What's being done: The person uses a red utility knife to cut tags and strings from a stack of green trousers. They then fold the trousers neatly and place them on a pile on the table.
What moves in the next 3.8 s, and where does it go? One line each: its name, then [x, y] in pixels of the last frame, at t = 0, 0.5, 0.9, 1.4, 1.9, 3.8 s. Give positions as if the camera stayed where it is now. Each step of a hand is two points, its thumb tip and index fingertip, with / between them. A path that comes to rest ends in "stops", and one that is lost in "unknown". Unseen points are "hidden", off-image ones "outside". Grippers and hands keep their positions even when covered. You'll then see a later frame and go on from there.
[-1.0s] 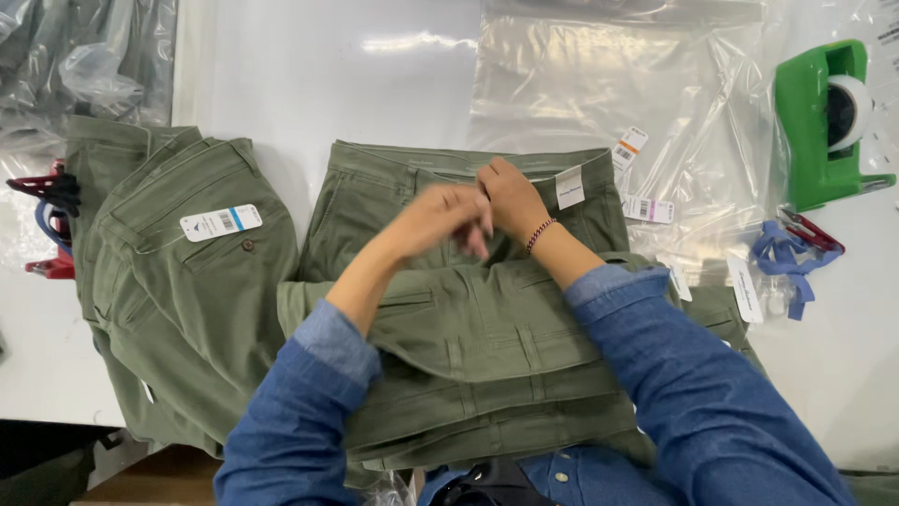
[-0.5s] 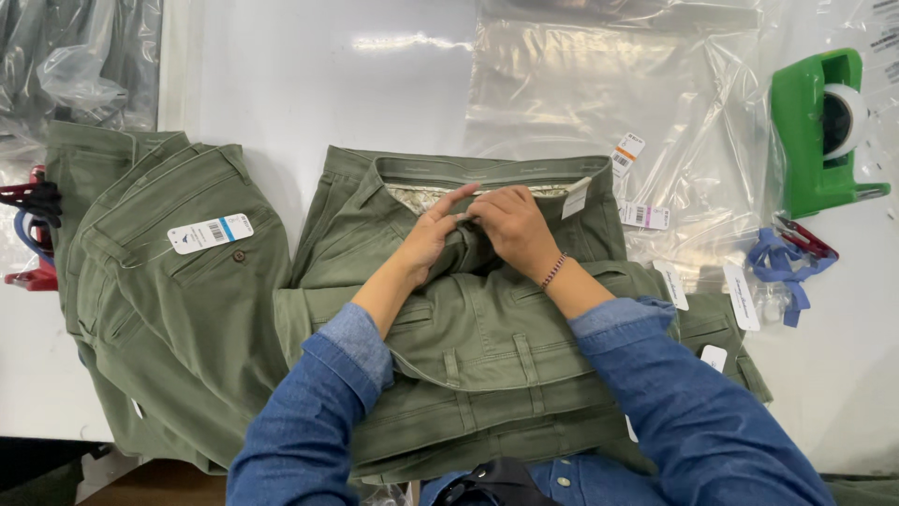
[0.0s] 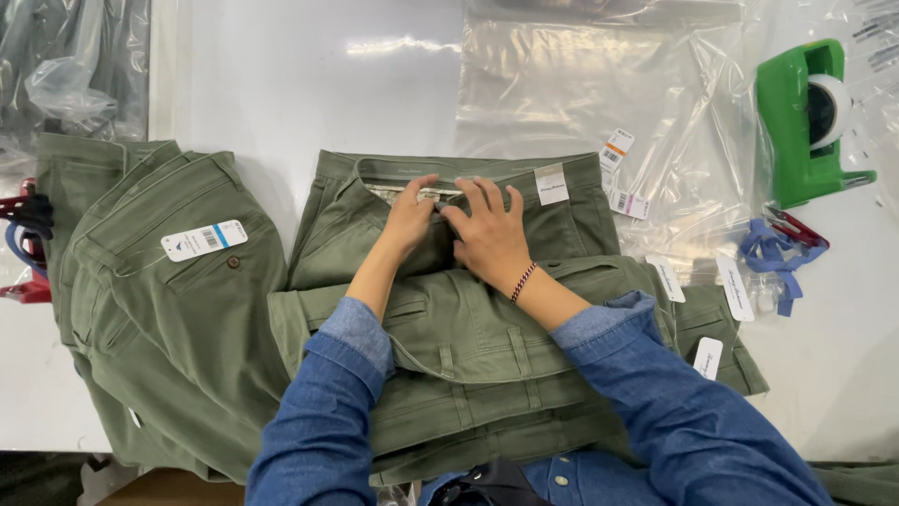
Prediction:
olive green trousers: [449, 225] [450, 223] [453, 237] [450, 311] stops
olive green trousers: hidden hidden [429, 162] [455, 209] [460, 220] [457, 219]
stack of olive green trousers: [471, 365] [471, 365] [471, 365] [471, 365] [471, 365] [498, 394]
left hand: [432, 210]/[440, 183] [428, 197]/[430, 163] [444, 232]/[453, 207] [472, 291]/[489, 264] [444, 203]/[453, 183] unknown
right hand: [463, 244]/[454, 221] [444, 254]/[453, 257] [465, 212]/[469, 196] [456, 217]/[463, 203] [453, 199]/[453, 200] [685, 375]/[661, 346]

